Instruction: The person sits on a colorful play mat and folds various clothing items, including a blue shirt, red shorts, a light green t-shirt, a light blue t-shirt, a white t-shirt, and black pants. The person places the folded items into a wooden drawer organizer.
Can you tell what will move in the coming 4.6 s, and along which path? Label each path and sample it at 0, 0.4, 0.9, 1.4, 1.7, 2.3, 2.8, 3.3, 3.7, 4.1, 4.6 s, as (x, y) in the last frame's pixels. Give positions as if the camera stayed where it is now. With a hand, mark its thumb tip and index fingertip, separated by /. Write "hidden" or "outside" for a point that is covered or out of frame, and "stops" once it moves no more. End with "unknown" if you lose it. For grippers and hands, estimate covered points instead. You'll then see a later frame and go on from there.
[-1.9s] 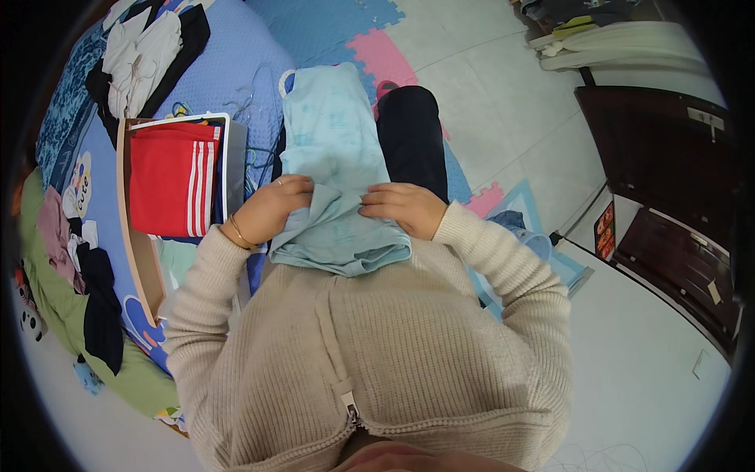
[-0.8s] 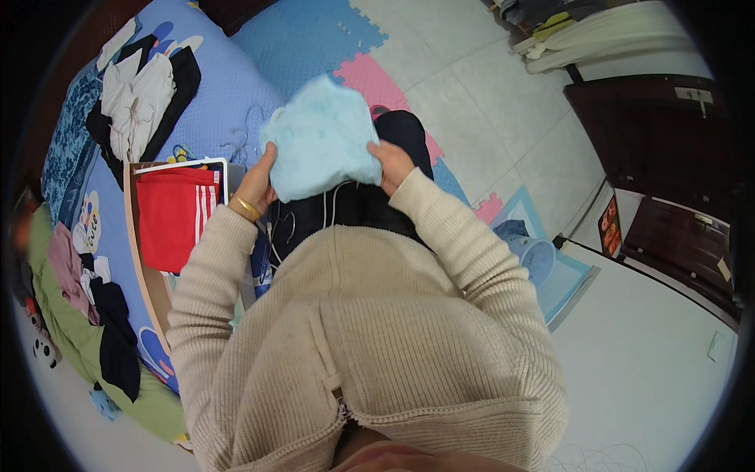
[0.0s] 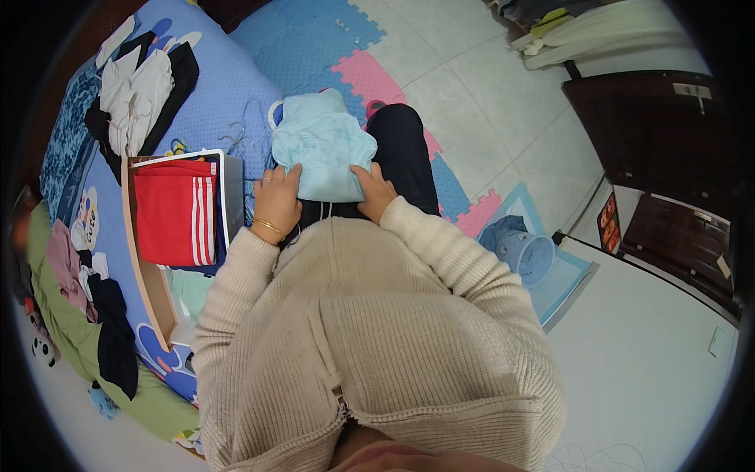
light blue garment: (322, 147) (326, 171) (317, 147) (312, 145) (314, 146) (119, 380) (194, 312) (177, 316) (186, 301) stops
left hand: (289, 194)/(299, 167) (268, 240)/(270, 229) (283, 129)/(286, 123) (291, 128)/(289, 134) (312, 129)/(295, 118) (143, 322)/(131, 309) (208, 312)/(191, 316) (230, 264)/(202, 267) (211, 264)/(189, 258) (217, 266)/(188, 275) (149, 205)/(139, 201)
right hand: (362, 203)/(353, 173) (376, 216)/(365, 206) (362, 126)/(349, 125) (358, 129)/(352, 135) (350, 137)/(346, 139) (377, 127)/(374, 125) (374, 132)/(375, 129) (376, 135)/(373, 133) (374, 141)/(370, 140) (371, 144)/(367, 144) (367, 151)/(365, 148)

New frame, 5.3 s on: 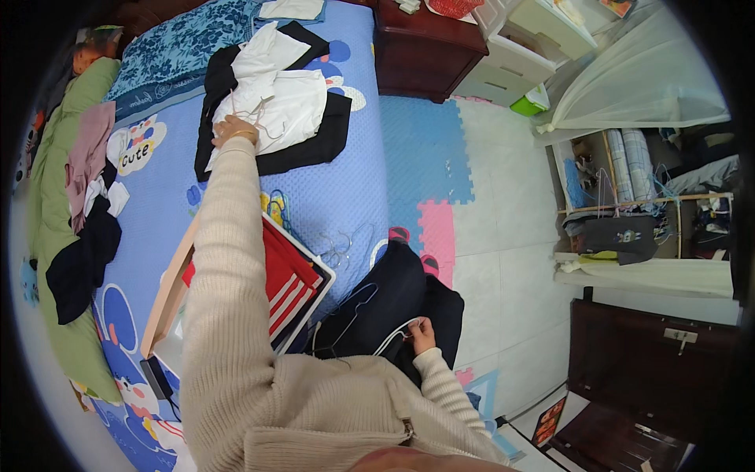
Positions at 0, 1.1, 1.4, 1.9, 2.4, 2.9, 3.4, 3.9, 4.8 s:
white garment: (274, 97) (526, 259) (434, 353) (430, 346) (427, 332) (426, 333) (434, 334) (419, 342) (547, 320)
black shorts: (301, 144) (477, 298) (399, 339) (373, 373) (375, 382) stops
pink hanger: (248, 116) (497, 424) (415, 410) (411, 405) (421, 415) (427, 466) (338, 400) (367, 424) (367, 424)
pink hanger: hidden (487, 375) (395, 384) (384, 380) (395, 403) (408, 430) stops
left hand: (251, 126)/(229, 120) (486, 401)/(499, 387) (388, 383)/(386, 378) (355, 311)/(360, 301) (368, 309)/(381, 299) (361, 317)/(379, 306) (374, 314)/(391, 308) (393, 292)/(399, 284) (696, 268)/(682, 229)
right hand: (410, 321)/(411, 322) (482, 384)/(504, 367) (399, 399)/(405, 387) (386, 404)/(395, 393) (410, 413)/(402, 397) (414, 436)/(403, 434) (340, 369)/(329, 365) (409, 354)/(405, 339) (627, 368)/(630, 376)

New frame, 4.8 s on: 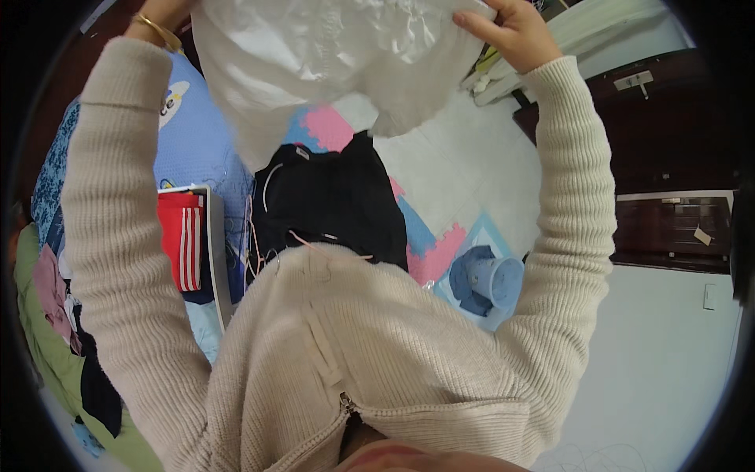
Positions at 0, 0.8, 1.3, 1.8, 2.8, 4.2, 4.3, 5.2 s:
white garment: (336, 59) (324, 100) (357, 78) (357, 82) (297, 230) (273, 174) (271, 175) (232, 226)
left hand: outside outside outside (316, 128)/(316, 89) (268, 237)/(273, 227) (259, 176)/(248, 158) (252, 176)/(240, 159) (227, 261)/(224, 227)
right hand: (457, 16)/(482, 24) (385, 33)/outside outside (395, 3)/outside (355, 308)/(334, 294) (299, 197)/(292, 182) (299, 187)/(292, 176) (272, 148)/(258, 160)

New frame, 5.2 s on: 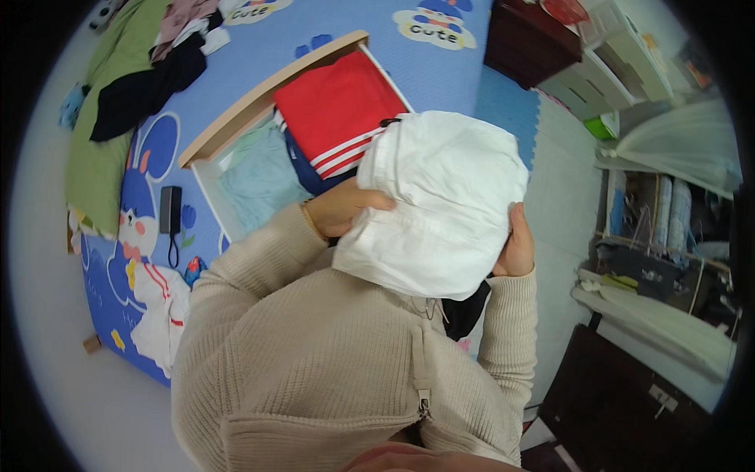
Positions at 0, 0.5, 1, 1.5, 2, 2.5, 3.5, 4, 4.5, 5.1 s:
white garment: (434, 203) (223, 199) (264, 177) (258, 176) (264, 178) (271, 180) stops
black shorts: (466, 313) (466, 313) (466, 313) (466, 313) (466, 313) (466, 313) (497, 255) (507, 267) (487, 266) (511, 268)
pink hanger: (441, 280) (441, 280) (441, 280) (441, 280) (441, 280) (441, 280) (418, 278) (423, 273) (548, 269) (411, 192)
left hand: (389, 209)/(407, 179) (204, 195)/(214, 182) (246, 197)/(238, 193) (232, 200)/(205, 191) (276, 173)/(263, 141) (288, 165)/(269, 132) (365, 208)/(360, 207) (428, 213)/(439, 211) (417, 253)/(424, 252) (431, 234)/(446, 230)
right hand: (513, 201)/(487, 185) (466, 203)/(444, 195) (483, 226)/(469, 218) (483, 230)/(469, 223) (478, 237)/(466, 229) (481, 243)/(470, 236) (434, 301)/(432, 272) (424, 299)/(437, 276) (589, 300)/(597, 289) (463, 282)/(477, 256)

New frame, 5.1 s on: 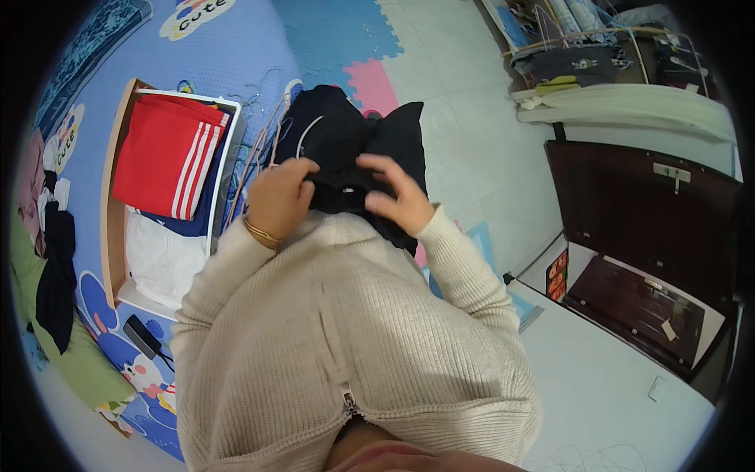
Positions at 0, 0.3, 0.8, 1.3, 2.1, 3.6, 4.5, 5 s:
black shorts: (372, 165) (384, 161) (522, 81) (560, 104) (535, 107) (399, 226) (389, 183) (385, 179)
left hand: (305, 182)/(314, 167) (330, 110)/(338, 103) unknown
right hand: (367, 200)/(364, 165) (389, 222)/(397, 204) (641, 74)/(648, 84) (647, 178)/(666, 141) (623, 56)/(639, 36) (456, 351)/(429, 307) (415, 208)/(429, 188) (385, 237)/(391, 199)

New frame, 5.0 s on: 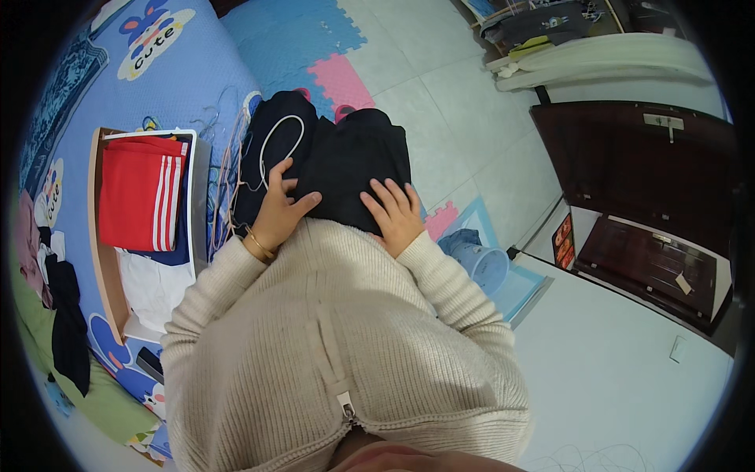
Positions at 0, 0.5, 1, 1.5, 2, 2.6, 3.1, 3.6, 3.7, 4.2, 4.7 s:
black shorts: (354, 175) (344, 168) (377, 156) (184, 248) (160, 289) (140, 360) (177, 274) (167, 281) (166, 284) (165, 280) (172, 279)
left hand: (312, 197)/(295, 162) (309, 184)/(289, 147) (288, 164)/(331, 151) (164, 296)/(151, 269) (165, 326)/(147, 333) (137, 395)/(104, 368) (137, 285)/(127, 272) (156, 293)/(125, 276) (173, 297)/(140, 284) (202, 286)/(170, 277) (173, 293)/(135, 281)
right hand: (368, 234)/(365, 193) (368, 193)/(369, 165) (473, 121)/(420, 112) (228, 202)/(204, 170) (186, 270)/(162, 240) (193, 258)/(170, 240) (237, 221)/(222, 197) (241, 220)/(226, 200) (241, 221)/(227, 201) (245, 216)/(233, 204) (246, 215)/(235, 204)

